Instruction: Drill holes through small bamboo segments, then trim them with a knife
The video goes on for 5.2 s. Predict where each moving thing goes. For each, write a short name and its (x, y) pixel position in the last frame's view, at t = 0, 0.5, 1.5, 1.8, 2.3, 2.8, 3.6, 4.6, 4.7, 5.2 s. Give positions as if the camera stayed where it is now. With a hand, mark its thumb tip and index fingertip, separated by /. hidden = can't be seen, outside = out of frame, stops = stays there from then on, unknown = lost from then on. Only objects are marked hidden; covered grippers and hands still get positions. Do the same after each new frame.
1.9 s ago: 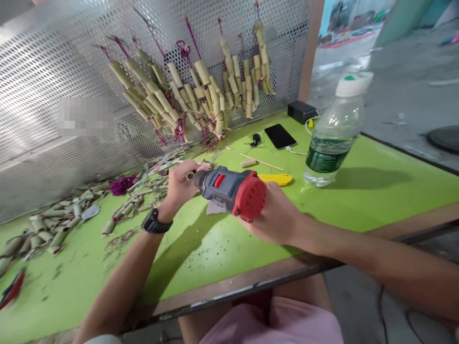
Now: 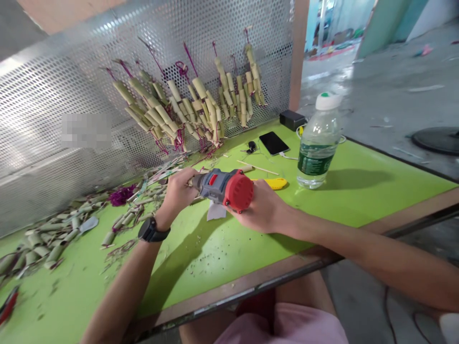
grey and red cordless drill: (222, 187) (233, 169) (248, 163) (248, 163) (253, 161) (252, 162) (251, 160) (248, 162) stops
short hollow bamboo segment: (190, 183) (185, 176) (201, 166) (202, 164) (204, 159) (203, 160) hidden hidden hidden hidden
left hand: (196, 182)/(196, 185) (189, 178)/(187, 178) (196, 171)/(199, 172) (197, 168)/(202, 169) (196, 159)/(203, 162) (202, 161)/(205, 160) (198, 160)/(205, 159) (195, 161)/(202, 163) stops
right hand: (229, 206)/(230, 208) (222, 192)/(223, 185) (232, 187)/(232, 185) (233, 186)/(235, 185) (236, 182)/(237, 182) (236, 183)/(237, 182) stops

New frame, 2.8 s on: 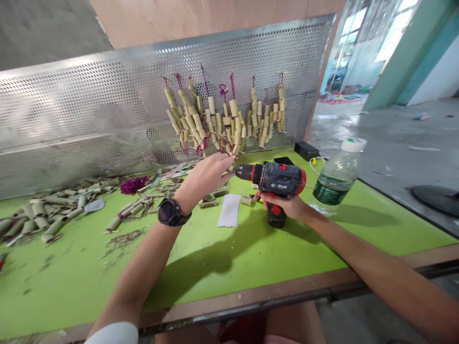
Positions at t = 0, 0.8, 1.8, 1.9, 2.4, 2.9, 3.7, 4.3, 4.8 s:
left hand: (229, 170)/(230, 169) (224, 168)/(230, 168) (221, 168)/(226, 171) (221, 168)/(226, 171) (220, 169)/(225, 173) (220, 166)/(225, 172) (223, 164)/(230, 170) (228, 165)/(229, 169) (228, 169)/(229, 170)

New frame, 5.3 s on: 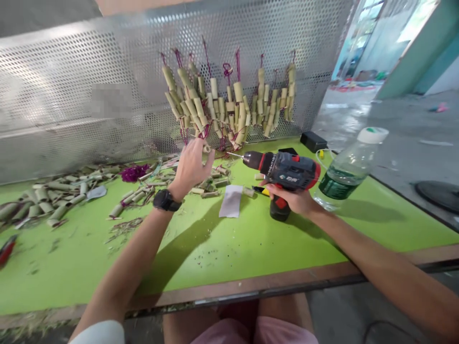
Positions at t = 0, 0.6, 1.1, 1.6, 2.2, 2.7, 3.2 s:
grey and red cordless drill: (288, 173) (281, 189) (268, 199) (266, 200) (264, 202) (262, 200) (262, 193)
short hollow bamboo segment: (207, 149) (213, 162) (213, 165) (213, 165) (222, 170) stops
left hand: (212, 151)/(212, 152) (223, 166)/(217, 159) (225, 165)/(219, 161) (222, 165)/(218, 161) (220, 168)/(226, 166) (221, 171)/(230, 169) (221, 169)/(231, 167)
right hand: (264, 187)/(262, 185) (259, 199)/(255, 194) (257, 208)/(258, 208) unknown

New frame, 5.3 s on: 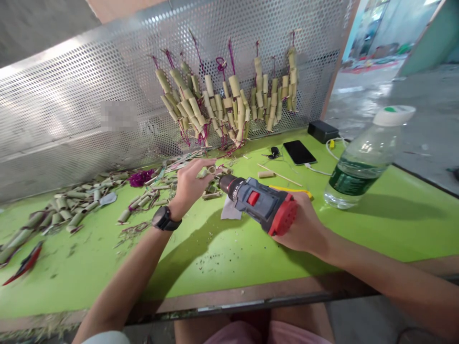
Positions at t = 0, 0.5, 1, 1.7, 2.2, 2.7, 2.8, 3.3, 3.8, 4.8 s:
grey and red cordless drill: (259, 204) (261, 201) (259, 202) (265, 194) (265, 195) (267, 193) (267, 193) (265, 200) (264, 197) (266, 188)
left hand: (217, 169)/(216, 164) (218, 171)/(226, 168) (223, 174)/(231, 172) (215, 167)/(212, 161) (218, 168)/(211, 163) (217, 167)/(207, 162) (216, 167)/(208, 162) (212, 169)/(215, 166) (217, 170)/(220, 168) (221, 173)/(225, 172)
right hand: (261, 215)/(266, 219) (262, 211)/(266, 215) (261, 214)/(258, 208) (260, 207)/(260, 210) (261, 208)/(261, 212) (260, 205)/(257, 204) (261, 205)/(257, 203) (263, 211)/(265, 215) (264, 208)/(266, 215) (260, 201)/(257, 199)

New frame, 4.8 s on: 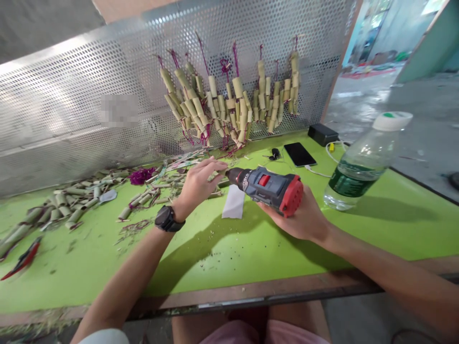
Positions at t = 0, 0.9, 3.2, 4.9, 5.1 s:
grey and red cordless drill: (268, 188) (272, 181) (253, 218) (226, 204) (233, 195)
short hollow bamboo segment: (214, 176) (222, 172) (208, 200) stops
left hand: (224, 173)/(228, 172) (220, 171)/(224, 168) (211, 201)/(211, 195) stops
right hand: (261, 200)/(259, 199) (265, 195)/(261, 187) (257, 233)/(264, 237) (237, 219)/(235, 219) (231, 216)/(233, 218)

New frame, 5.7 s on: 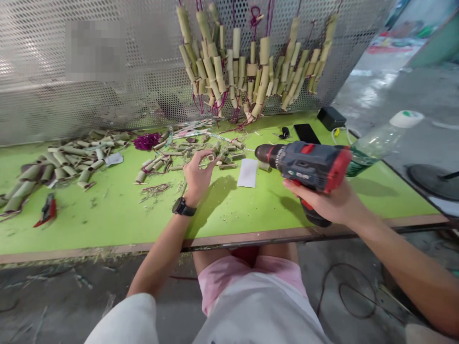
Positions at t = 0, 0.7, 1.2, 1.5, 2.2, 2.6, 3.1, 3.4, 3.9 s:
grey and red cordless drill: (307, 166) (304, 180) (261, 161) (180, 169) (106, 193) (108, 191) (108, 190) (105, 193) (108, 189)
short hollow bamboo segment: (209, 158) (229, 169) (241, 172) (247, 173) stops
left hand: (218, 158)/(213, 153) (236, 170)/(232, 166) (256, 219)/(251, 202) (175, 205)/(166, 195) (118, 209)/(100, 211) (117, 198)/(100, 191) (114, 201)/(101, 192) (116, 202)/(92, 190) (112, 201)/(99, 201)
right hand: (284, 181)/(283, 174) (281, 186)/(284, 184) (234, 173)/(237, 165) (218, 213)/(212, 199) (246, 171)/(244, 174) (250, 172)/(247, 174) stops

